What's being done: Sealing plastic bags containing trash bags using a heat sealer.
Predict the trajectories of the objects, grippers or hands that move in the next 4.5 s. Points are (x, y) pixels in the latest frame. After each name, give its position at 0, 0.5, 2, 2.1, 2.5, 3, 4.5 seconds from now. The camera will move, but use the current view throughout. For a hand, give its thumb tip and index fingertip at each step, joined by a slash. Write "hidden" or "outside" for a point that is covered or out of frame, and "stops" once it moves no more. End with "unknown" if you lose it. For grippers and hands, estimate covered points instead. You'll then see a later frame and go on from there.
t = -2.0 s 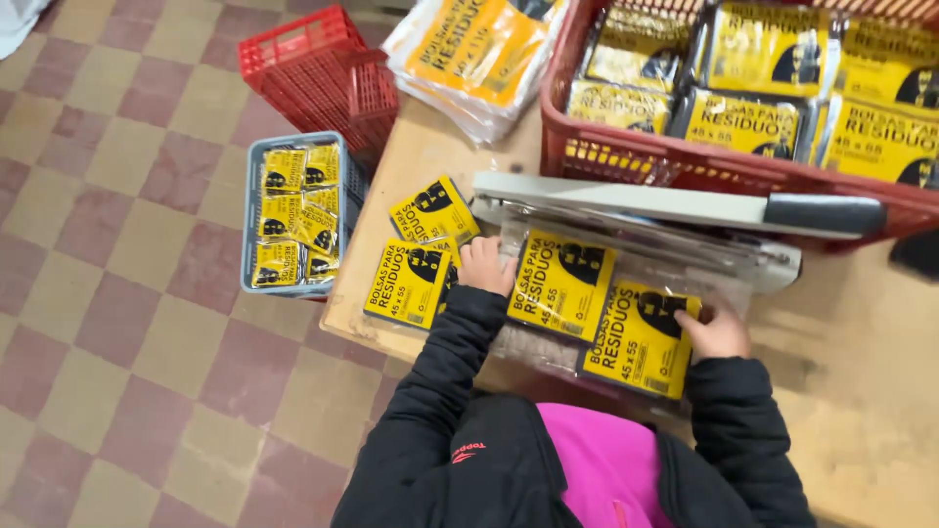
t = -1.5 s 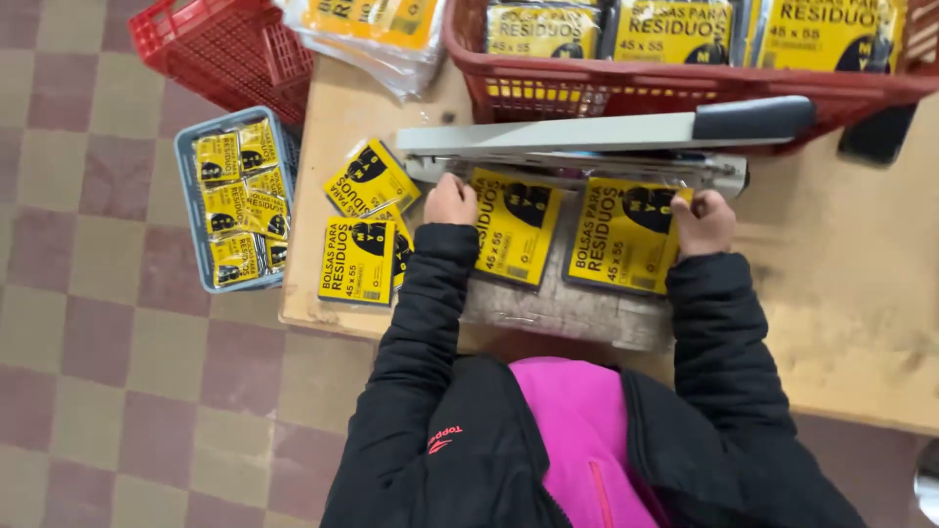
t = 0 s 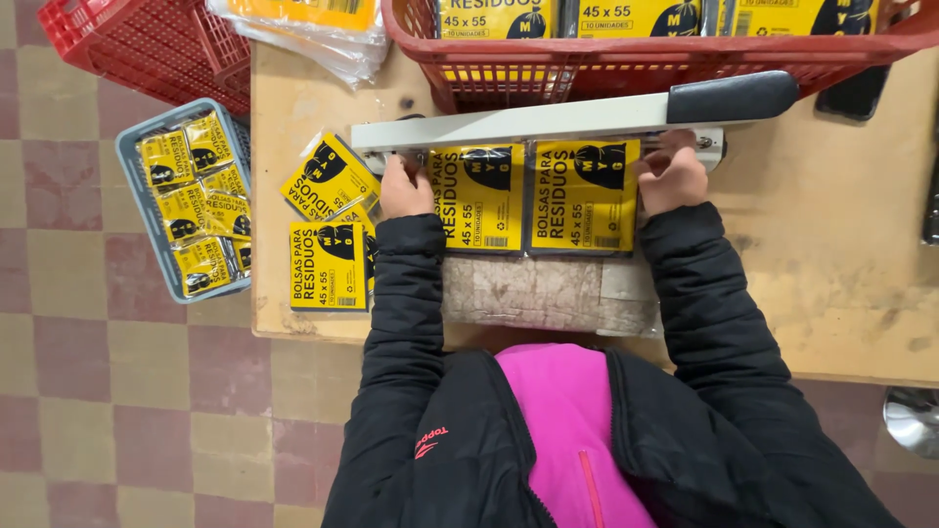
heat sealer with gray lever: (558, 125) (558, 117) (548, 144) (548, 143) (548, 141) (552, 127) (574, 138)
left hand: (421, 167)/(412, 165) (497, 191)/(486, 182) (474, 259)/(469, 283) (475, 259)/(470, 284) (482, 257)/(470, 281) unknown
right hand: (638, 160)/(667, 134) (601, 125)/(612, 120) (575, 142)/(582, 104) (575, 142)/(582, 104) (573, 141)/(580, 109) (564, 125)/(569, 96) (579, 141)/(596, 121)

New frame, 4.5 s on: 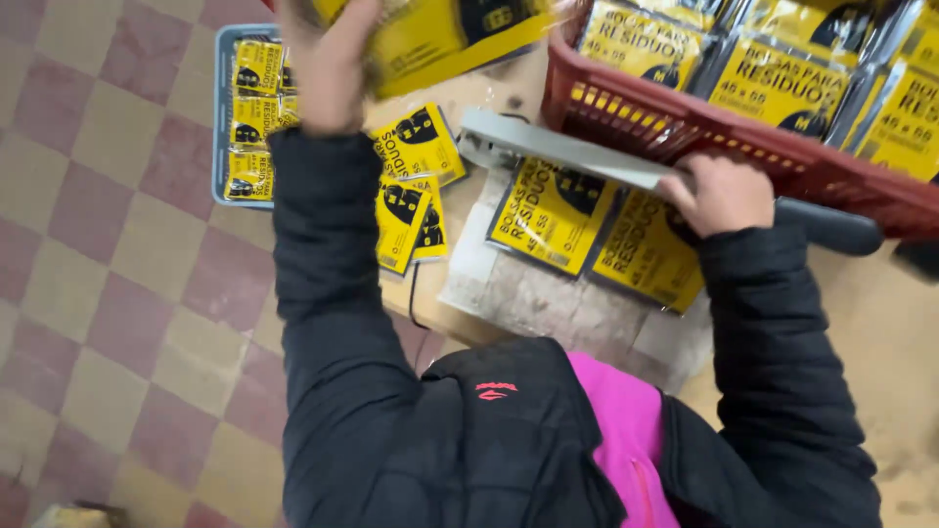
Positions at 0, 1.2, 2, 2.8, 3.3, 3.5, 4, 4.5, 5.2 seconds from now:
heat sealer with gray lever: (653, 179) (623, 157) stops
yellow trash bag pack: (653, 252) (671, 245) (588, 226) (703, 298) (716, 339) (765, 347) stops
stack of yellow trash bag packs: (448, 37) (412, 91) (389, 118) (389, 118) (389, 118) (400, 114) (408, 106) stops
yellow trash bag pack: hidden hidden hidden hidden hidden hidden hidden (380, 124) (504, 249)
left hand: (350, 29)/outside (402, 133)/(377, 134) (562, 182)/(528, 163) (592, 265)/(588, 252) (382, 175)/(364, 175) (386, 114)/(345, 88) (393, 117)/(386, 100) (359, 141)/(350, 118) (453, 213)/(467, 202)
right hand: (659, 183)/(680, 171) (697, 244)/(720, 239) (624, 230)/(637, 219) (737, 309)/(748, 290) (712, 310)/(721, 312) (521, 260)/(521, 245) (436, 164)/(445, 157) (415, 167)/(427, 159) (562, 250)/(558, 234)

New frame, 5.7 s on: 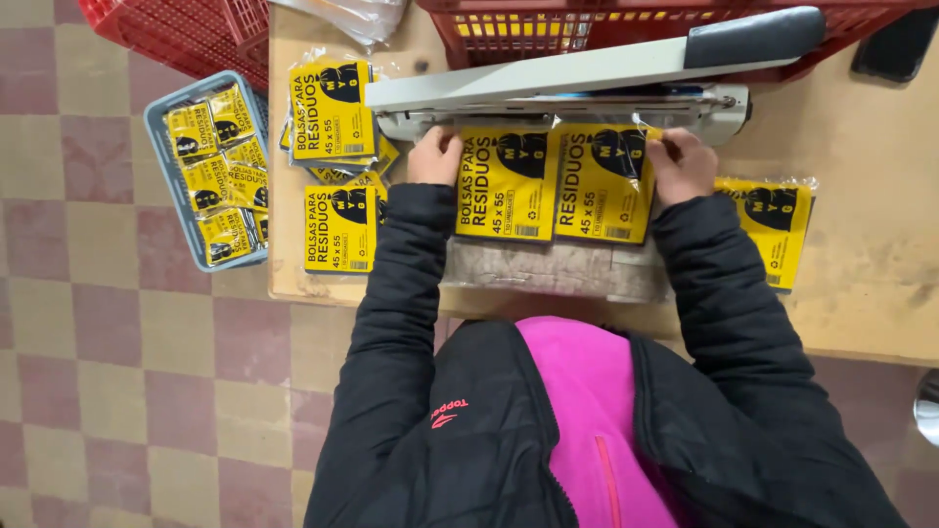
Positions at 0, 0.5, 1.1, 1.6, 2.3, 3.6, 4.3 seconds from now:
heat sealer with gray lever: (580, 79) (580, 79) (580, 79) (580, 79) (574, 95) (572, 96) (565, 98)
yellow trash bag pack: (503, 183) (484, 170) (486, 170) (487, 167) stops
left hand: (458, 140)/(454, 138) (437, 129)/(417, 130) (439, 125)/(420, 133) (436, 128)/(415, 139) (499, 237)/(471, 246) (319, 108)/(293, 109) (480, 154)/(430, 141)
right hand: (654, 141)/(662, 138) (665, 124)/(687, 112) (658, 122)/(680, 116) (661, 113)/(690, 119) (594, 97)/(619, 71) (597, 97)/(607, 71) (591, 93)/(600, 68)

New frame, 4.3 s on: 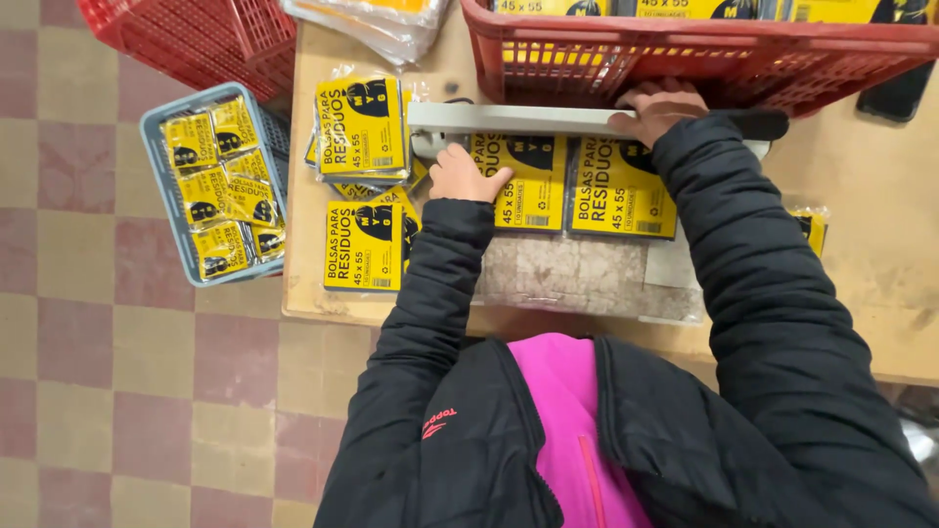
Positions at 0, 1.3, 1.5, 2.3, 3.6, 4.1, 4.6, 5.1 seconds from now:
heat sealer with gray lever: (590, 123) (609, 116) stops
yellow trash bag pack: (518, 182) (507, 204) (565, 217) hidden hidden hidden hidden hidden
yellow trash bag pack: (624, 188) (663, 210) (631, 235) (734, 249) (810, 249) stops
yellow trash bag pack: (364, 246) (364, 246) (364, 246) (365, 258) (399, 270) (534, 206) (523, 188) (516, 189)
yellow trash bag pack: (409, 223) (409, 223) (409, 223) (409, 223) (528, 246) (624, 216) (628, 204) (626, 207)
left hand: (509, 172)/(461, 159) (487, 201)/(481, 179) (566, 218)/(569, 195) (372, 246)/(330, 237) (392, 268)/(384, 259) (491, 149)/(486, 152) (470, 142)/(453, 144) (463, 146)/(447, 148)
right hand: (615, 119)/(622, 97) (690, 198)/(697, 169) (669, 228)/(669, 206) (750, 238)/(754, 230) (554, 234)/(552, 212) (627, 175)/(630, 160) (631, 168)/(638, 134) (686, 160)/(710, 158)

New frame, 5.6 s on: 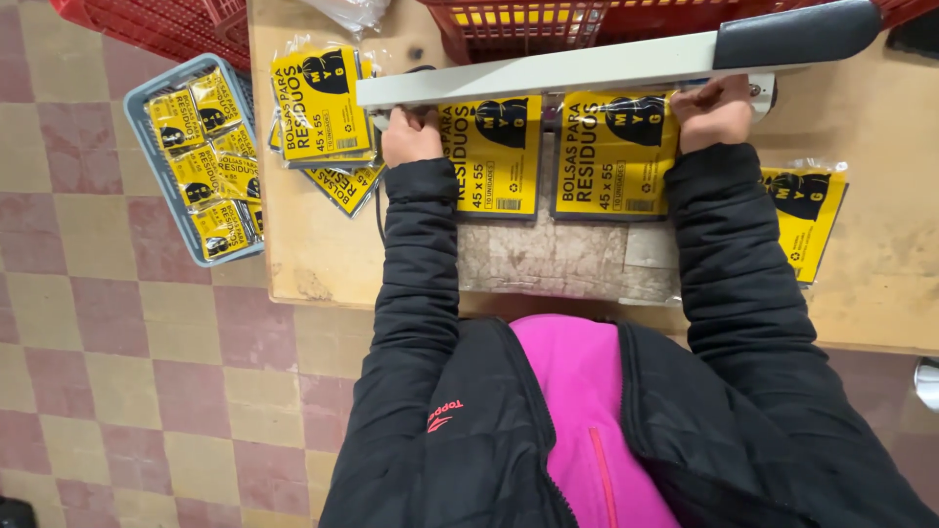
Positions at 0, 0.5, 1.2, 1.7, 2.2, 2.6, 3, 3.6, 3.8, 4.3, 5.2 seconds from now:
heat sealer with gray lever: (594, 70) (593, 60) (576, 86) (580, 86) (569, 90) (566, 92) (568, 78) (575, 71) stops
yellow trash bag pack: (489, 155) (489, 157) (489, 157) (489, 157) (493, 161) (494, 163) (493, 154) (497, 152) (492, 163) (488, 179) (770, 230)
yellow trash bag pack: (615, 154) (615, 158) (615, 158) (615, 158) (615, 158) (615, 158) (615, 158) (636, 111) (621, 115) (555, 139) hidden
left hand: (434, 111)/(418, 121) (460, 117)/(442, 134) (453, 194)/(437, 206) (433, 147)/(408, 159) (480, 165)/(430, 146) (479, 165)/(431, 142) (477, 152)/(431, 133) (472, 157)/(454, 145) (466, 167)/(450, 152) (459, 176)/(448, 161) (371, 171)/(353, 176)
right hand: (732, 63)/(724, 96) (647, 74)/(684, 62) (625, 91)/(658, 57) (635, 89)/(669, 58) (619, 90)/(651, 56) (617, 89)/(649, 55) (624, 69)/(650, 48) (660, 109)/(702, 95) (645, 93)/(698, 52) (572, 141)/(591, 119) (822, 237)/(841, 223)

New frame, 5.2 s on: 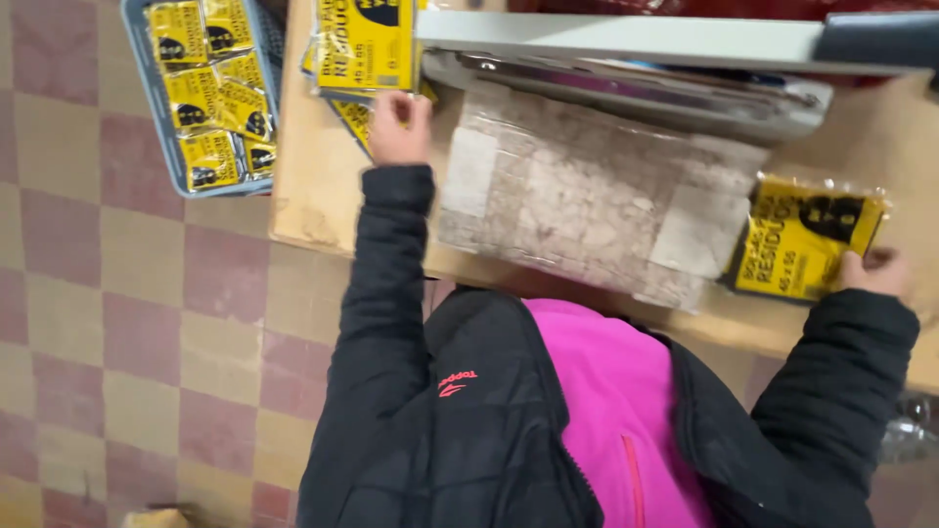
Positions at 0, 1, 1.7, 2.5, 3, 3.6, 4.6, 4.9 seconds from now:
yellow trash bag pack: (807, 241) (827, 236) stops
yellow trash bag pack: hidden (401, 106) (543, 198) (541, 121) (544, 108) (543, 107) stops
yellow trash bag pack: hidden (411, 82) (564, 194) (669, 137) (661, 128) stops
left hand: (427, 98)/(407, 100) (380, 130)/(364, 84) (483, 160)/(496, 147) (492, 54)/(479, 58) (496, 43)/(475, 57) (496, 45)/(478, 58) (485, 80)/(475, 80) (484, 76)/(475, 75)
right hand: (855, 256)/(876, 246) (438, 96)/(452, 51) (655, 186)/(634, 184) (745, 75)/(750, 66) (769, 53)/(762, 61) (807, 41)/(781, 51) (739, 112)/(764, 109) (738, 113)/(762, 109)

